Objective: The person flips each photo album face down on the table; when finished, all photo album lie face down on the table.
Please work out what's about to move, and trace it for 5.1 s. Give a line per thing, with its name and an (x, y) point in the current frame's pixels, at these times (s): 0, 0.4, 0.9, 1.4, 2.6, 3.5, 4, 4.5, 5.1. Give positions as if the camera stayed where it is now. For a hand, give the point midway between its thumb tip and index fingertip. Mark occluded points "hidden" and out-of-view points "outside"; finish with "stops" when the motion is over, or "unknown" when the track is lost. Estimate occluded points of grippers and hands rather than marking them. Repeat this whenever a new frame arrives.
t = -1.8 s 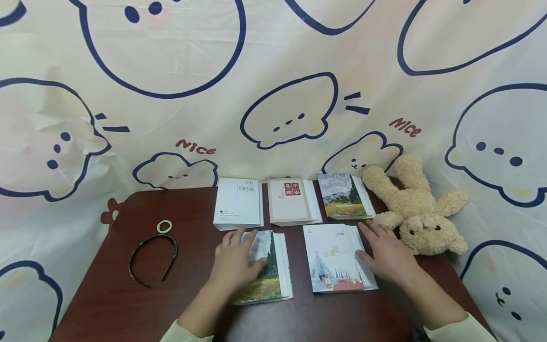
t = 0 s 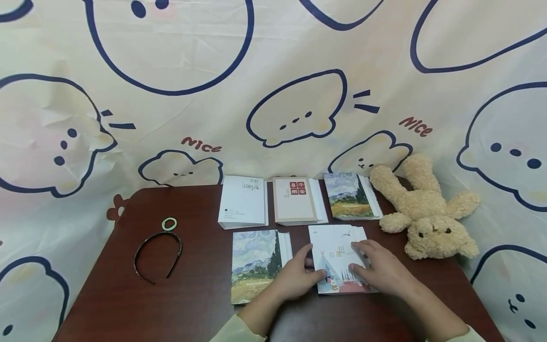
pastel illustrated album with blue spine: (341, 258) (342, 259) (341, 257) (340, 256) (335, 253) (330, 252) (329, 252) (332, 250) (336, 249)
left hand: (313, 258) (313, 257) (312, 258) (313, 258) (314, 250) (316, 248) (320, 247) (323, 248) (324, 248)
right hand: (345, 255) (345, 259) (344, 260) (343, 258) (337, 256) (332, 253) (331, 253) (334, 251) (336, 235)

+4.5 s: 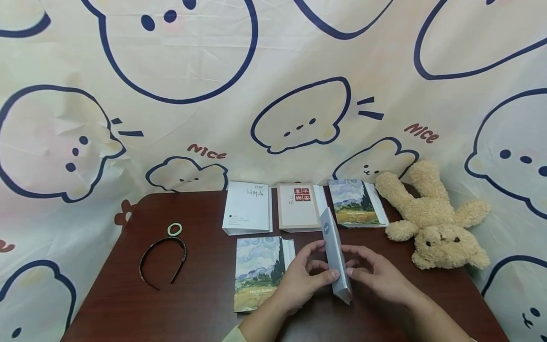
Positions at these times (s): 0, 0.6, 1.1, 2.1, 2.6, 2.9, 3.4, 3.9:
pastel illustrated album with blue spine: (336, 257) (340, 257) (346, 256) (357, 255) (362, 256) (367, 256) (370, 258) (372, 259)
left hand: (326, 255) (328, 255) (332, 256) (342, 269) (344, 274) (347, 279) stops
right hand: (338, 258) (340, 242) (344, 231) (353, 231) (360, 233) (367, 232) (377, 233) (381, 236)

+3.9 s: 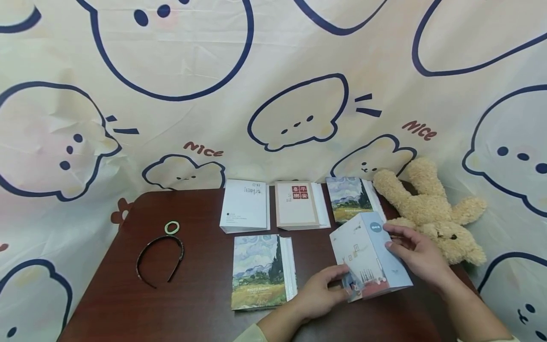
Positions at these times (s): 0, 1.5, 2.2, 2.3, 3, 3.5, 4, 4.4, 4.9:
pastel illustrated album with blue spine: (369, 256) (360, 264) (355, 264) stops
left hand: (346, 280) (335, 277) (330, 276) (331, 276) (318, 268) (299, 261) (281, 256) (268, 252) (252, 252)
right hand: (378, 233) (373, 249) (367, 255) (367, 255) (360, 249) (345, 247) (324, 247) (308, 252) (294, 259)

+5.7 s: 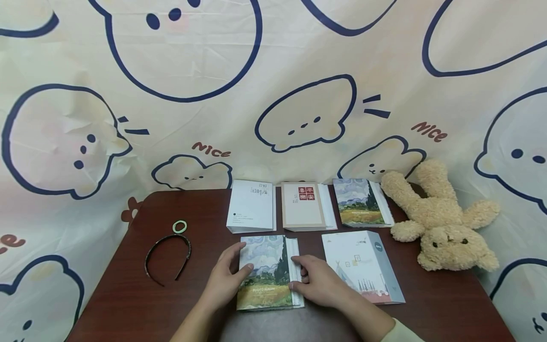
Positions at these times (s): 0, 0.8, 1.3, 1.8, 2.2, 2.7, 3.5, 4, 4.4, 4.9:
left hand: (244, 253) (238, 260) (232, 257) (233, 254) (237, 251) (238, 254) (241, 251) (244, 251) (249, 253) (257, 255)
right hand: (285, 271) (279, 273) (272, 276) (271, 274) (271, 272) (270, 271) (263, 275) (264, 269) (267, 260) (275, 248)

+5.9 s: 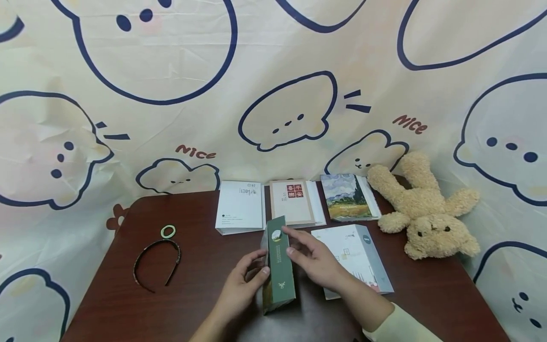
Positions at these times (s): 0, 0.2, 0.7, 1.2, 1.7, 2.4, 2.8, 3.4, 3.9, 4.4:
wheat field painting album with green spine: (279, 265) (282, 265) (285, 267) (283, 269) (277, 272) (271, 275) (270, 276) stops
left hand: (263, 260) (267, 263) (272, 268) (269, 271) (265, 273) (260, 275) (259, 275) (260, 276) (253, 261) (234, 242)
right hand: (279, 238) (284, 238) (292, 240) (293, 246) (291, 252) (288, 257) (287, 260) (287, 259) (282, 254) (271, 240)

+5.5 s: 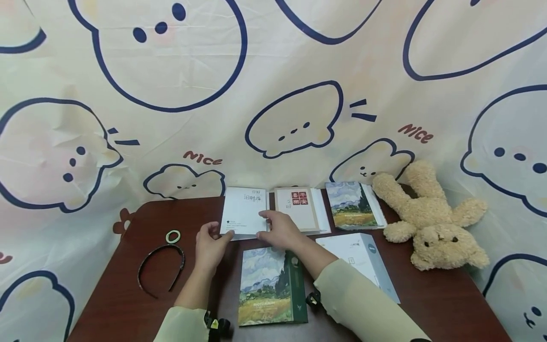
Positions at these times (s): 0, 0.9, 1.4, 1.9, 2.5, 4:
white album with gray lettering: (245, 212) (245, 212) (242, 212) (237, 210) (233, 207) (231, 207)
left hand: (219, 228) (220, 226) (217, 226) (212, 221) (211, 216) (224, 216)
right hand: (252, 223) (249, 225) (246, 227) (240, 228) (237, 226) (234, 210)

